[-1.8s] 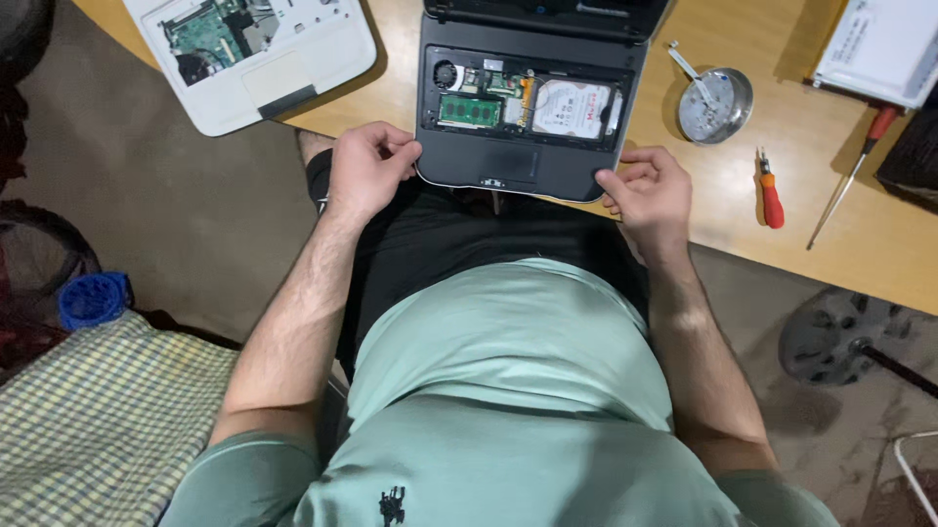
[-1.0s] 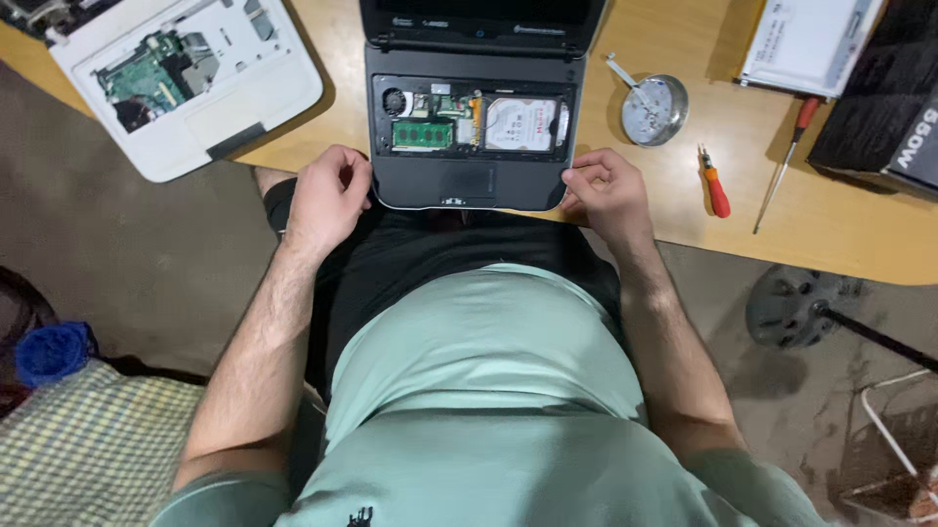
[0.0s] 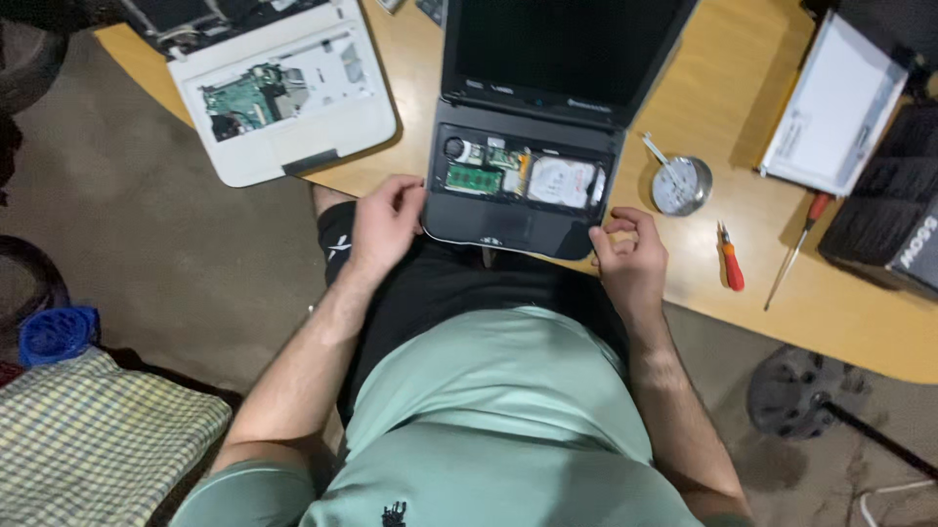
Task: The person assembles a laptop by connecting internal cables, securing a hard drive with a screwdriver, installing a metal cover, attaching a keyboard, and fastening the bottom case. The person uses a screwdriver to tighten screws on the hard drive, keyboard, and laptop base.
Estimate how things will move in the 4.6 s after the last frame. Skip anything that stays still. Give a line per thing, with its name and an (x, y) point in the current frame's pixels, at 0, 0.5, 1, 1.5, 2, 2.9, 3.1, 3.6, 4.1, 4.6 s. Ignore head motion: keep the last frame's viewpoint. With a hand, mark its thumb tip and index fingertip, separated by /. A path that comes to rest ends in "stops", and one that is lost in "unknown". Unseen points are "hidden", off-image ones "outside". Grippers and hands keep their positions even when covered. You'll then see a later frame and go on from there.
black laptop keyboard with silver back and ribbon cable: hidden outside outside outside outside outside outside outside outside (446, 58)
left hand: (418, 191)/(422, 184) (440, 199)/(447, 183) (489, 13)/outside outside (471, 63)/outside (421, 7)/outside (422, 33)/(425, 11) (451, 54)/outside (462, 51)/outside outside
right hand: (593, 230)/(616, 212) (592, 248)/(623, 236) (585, 244)/(609, 227) (586, 239)/(606, 224) (585, 237)/(603, 222) (589, 232)/(603, 224) (590, 227)/(603, 224) (586, 220)/(603, 241) (589, 227)/(604, 220) (586, 231)/(602, 213)

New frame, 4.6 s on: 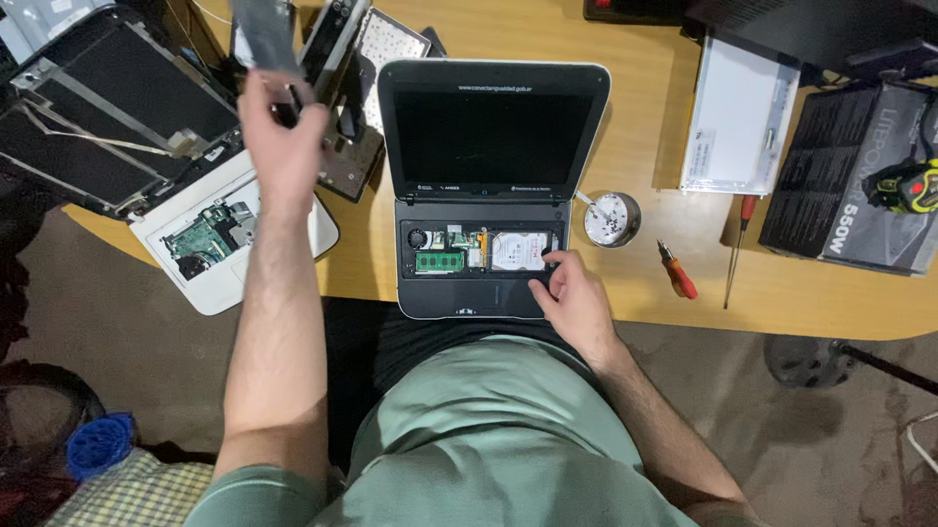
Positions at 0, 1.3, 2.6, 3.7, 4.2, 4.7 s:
silver metal cover plate with rectangular cutout: (267, 37) (507, 285) (483, 252) (482, 247) stops
left hand: (318, 112)/(293, 80) (415, 300)/(425, 288) (401, 265)/(402, 253) (404, 263)/(393, 253) (413, 256)/(422, 233) (397, 265)/(421, 237)
right hand: (535, 283)/(547, 263) (575, 292)/(575, 276) (542, 265)/(557, 236) (519, 271)/(520, 251) (476, 310)/(478, 252) (474, 319)/(461, 252)

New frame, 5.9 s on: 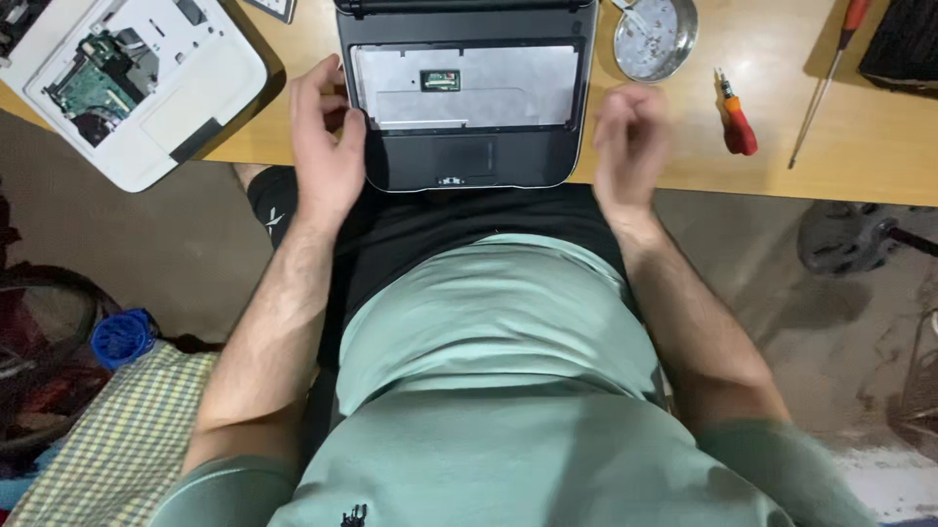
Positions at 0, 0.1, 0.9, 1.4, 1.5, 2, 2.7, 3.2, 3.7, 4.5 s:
black laptop keyboard with silver back and ribbon cable: hidden hidden hidden outside outside outside (474, 123) (484, 133) (488, 135) (475, 132)
left hand: (352, 112)/(342, 61) (357, 102)/(344, 55) (371, 94)/(349, 63) outside outside outside (415, 175)/(422, 93) (446, 142)/(438, 140) (418, 94)/(450, 100) (434, 93)/(437, 88)
right hand: (603, 102)/(600, 101) (610, 103)/(603, 102) (547, 96)/(590, 114) (583, 95)/(594, 119) (580, 94)/(587, 117) (585, 97)/(592, 120) (557, 143)/(585, 78) (551, 174)/(574, 106) (555, 165)/(570, 141) (495, 118)/(493, 92)

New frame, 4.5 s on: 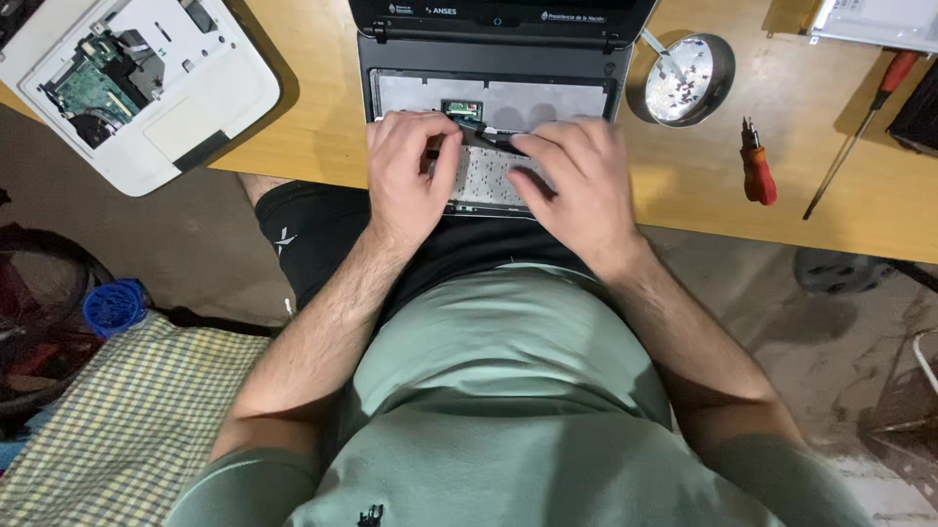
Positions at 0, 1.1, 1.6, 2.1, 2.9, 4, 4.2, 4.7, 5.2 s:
short screwdriver with red-orange handle: (756, 167) (762, 163) (512, 65) (497, 82) (497, 80) (526, 86) (526, 90) (519, 95) (525, 83)
right hand: (515, 164)/(516, 141) (767, 169)/(758, 166) (493, 59)/(515, 41) (467, 84)/(496, 66) (468, 82)/(496, 67) (499, 75)/(533, 66) (498, 78)/(532, 74) (488, 83)/(514, 83) (498, 72)/(532, 64)

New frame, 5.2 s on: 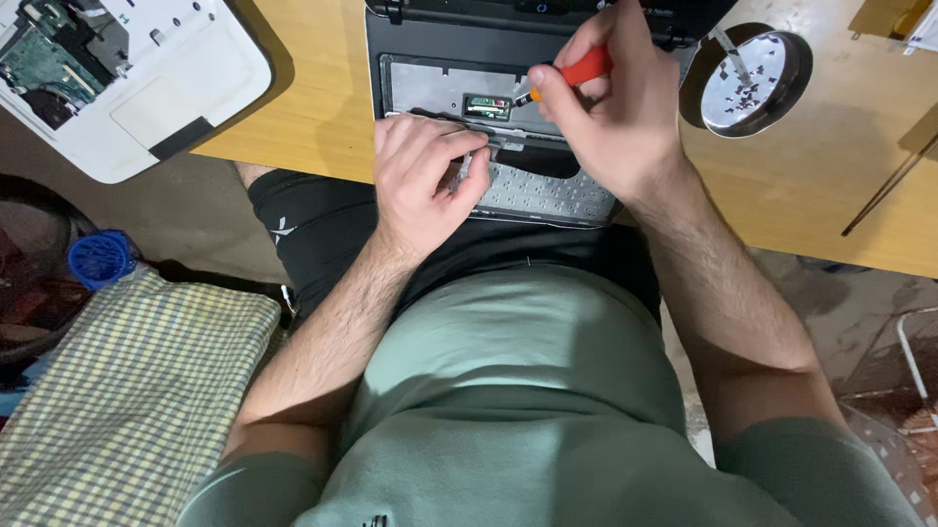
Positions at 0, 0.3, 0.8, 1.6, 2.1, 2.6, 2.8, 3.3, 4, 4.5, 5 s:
black laptop keyboard with silver back and ribbon cable: (510, 183) (508, 180) (508, 181) (506, 182) (516, 173) (523, 178) (504, 178) (497, 156) stops
short screwdriver with red-orange handle: (566, 76) (555, 87) (560, 81) (553, 72) (682, 172) (705, 189) stops
left hand: (482, 142)/(482, 146) (485, 140)/(483, 145) (482, 141)/(482, 144) (482, 141)/(481, 143) (474, 141)/(472, 154) (476, 144)/(489, 148) (481, 144)/(484, 146) (480, 119)/(472, 106) (478, 109)/(466, 113) stops
right hand: (537, 67)/(581, 61) (523, 78)/(556, 78) (528, 74)/(567, 64) (516, 67)/(563, 57) (686, 169)/(698, 187) (586, 181)/(588, 185) (508, 153)/(521, 155) (503, 115)/(521, 132) (505, 107)/(517, 119) (505, 92)/(518, 103) (504, 97)/(518, 113)

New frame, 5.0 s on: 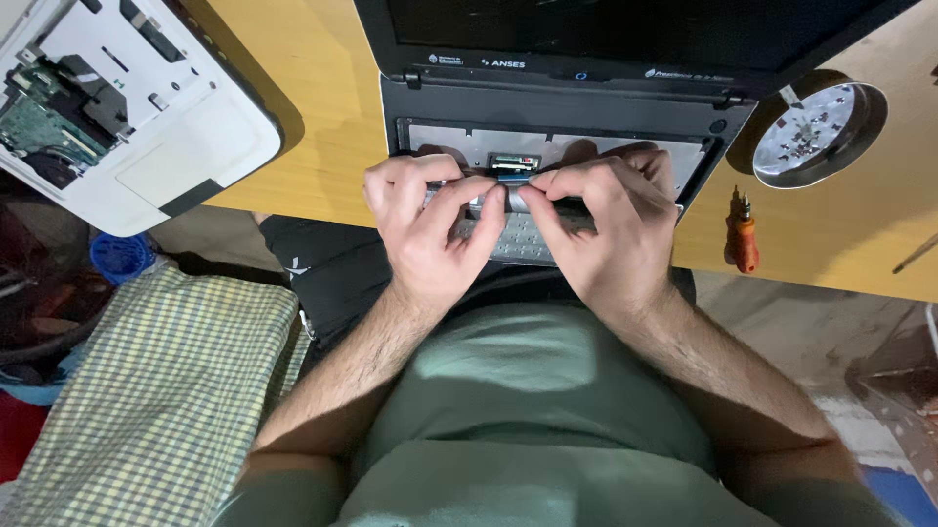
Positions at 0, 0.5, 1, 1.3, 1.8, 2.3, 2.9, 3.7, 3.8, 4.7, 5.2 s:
short screwdriver with red-orange handle: (743, 234) (743, 234) (743, 234) (743, 234) (743, 234) (743, 234) (743, 234) (796, 263) (801, 277) (592, 143) (583, 145)
left hand: (497, 185)/(489, 193) (495, 176)/(489, 191) (493, 169)/(484, 190) (497, 169)/(483, 191) (499, 164)/(480, 185) (516, 214)/(507, 201) (537, 258)/(517, 193) (523, 263)/(513, 190) stops
right hand: (531, 172)/(548, 196) (530, 168)/(546, 190) (528, 169)/(548, 182) (524, 170)/(548, 176) (527, 165)/(545, 170) (532, 169)/(543, 167) (555, 163)/(563, 185) (793, 274)/(799, 256) (778, 274)/(800, 270) (545, 159)/(603, 125) (536, 158)/(593, 125)

